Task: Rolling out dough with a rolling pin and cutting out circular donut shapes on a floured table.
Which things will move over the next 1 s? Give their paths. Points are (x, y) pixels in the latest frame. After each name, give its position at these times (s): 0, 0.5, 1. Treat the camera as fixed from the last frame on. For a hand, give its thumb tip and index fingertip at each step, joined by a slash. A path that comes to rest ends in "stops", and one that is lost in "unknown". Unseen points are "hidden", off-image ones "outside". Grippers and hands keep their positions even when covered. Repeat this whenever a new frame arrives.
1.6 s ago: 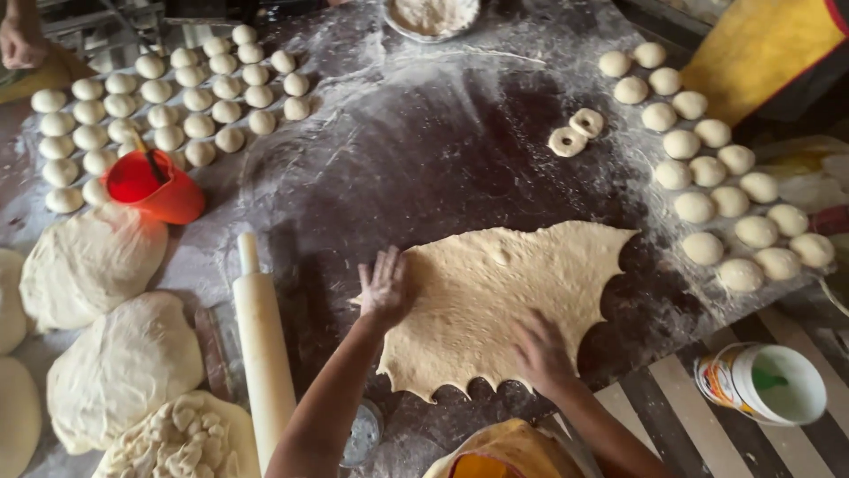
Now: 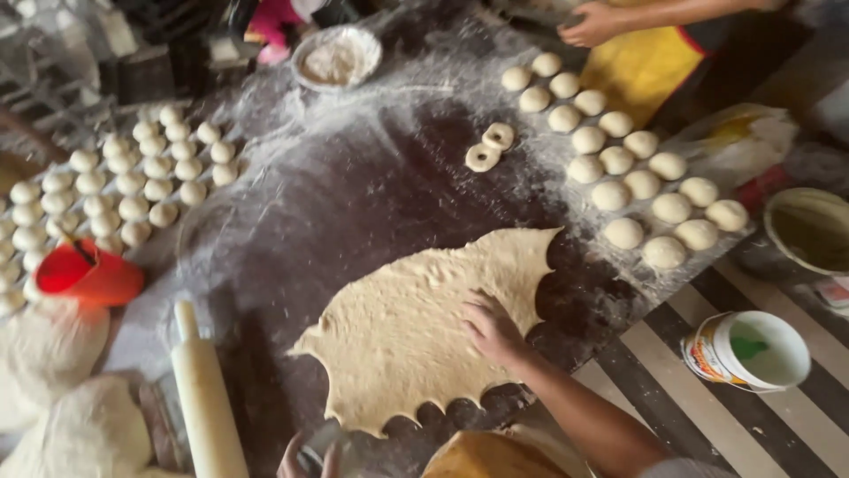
round metal donut cutter: (322, 453) (485, 340) (569, 291)
left hand: (335, 442)/(309, 427) (484, 342)/(443, 319) (587, 308)/(516, 284)
right hand: (466, 319)/(466, 299) (530, 309)/(509, 310) (592, 306)/(580, 310)

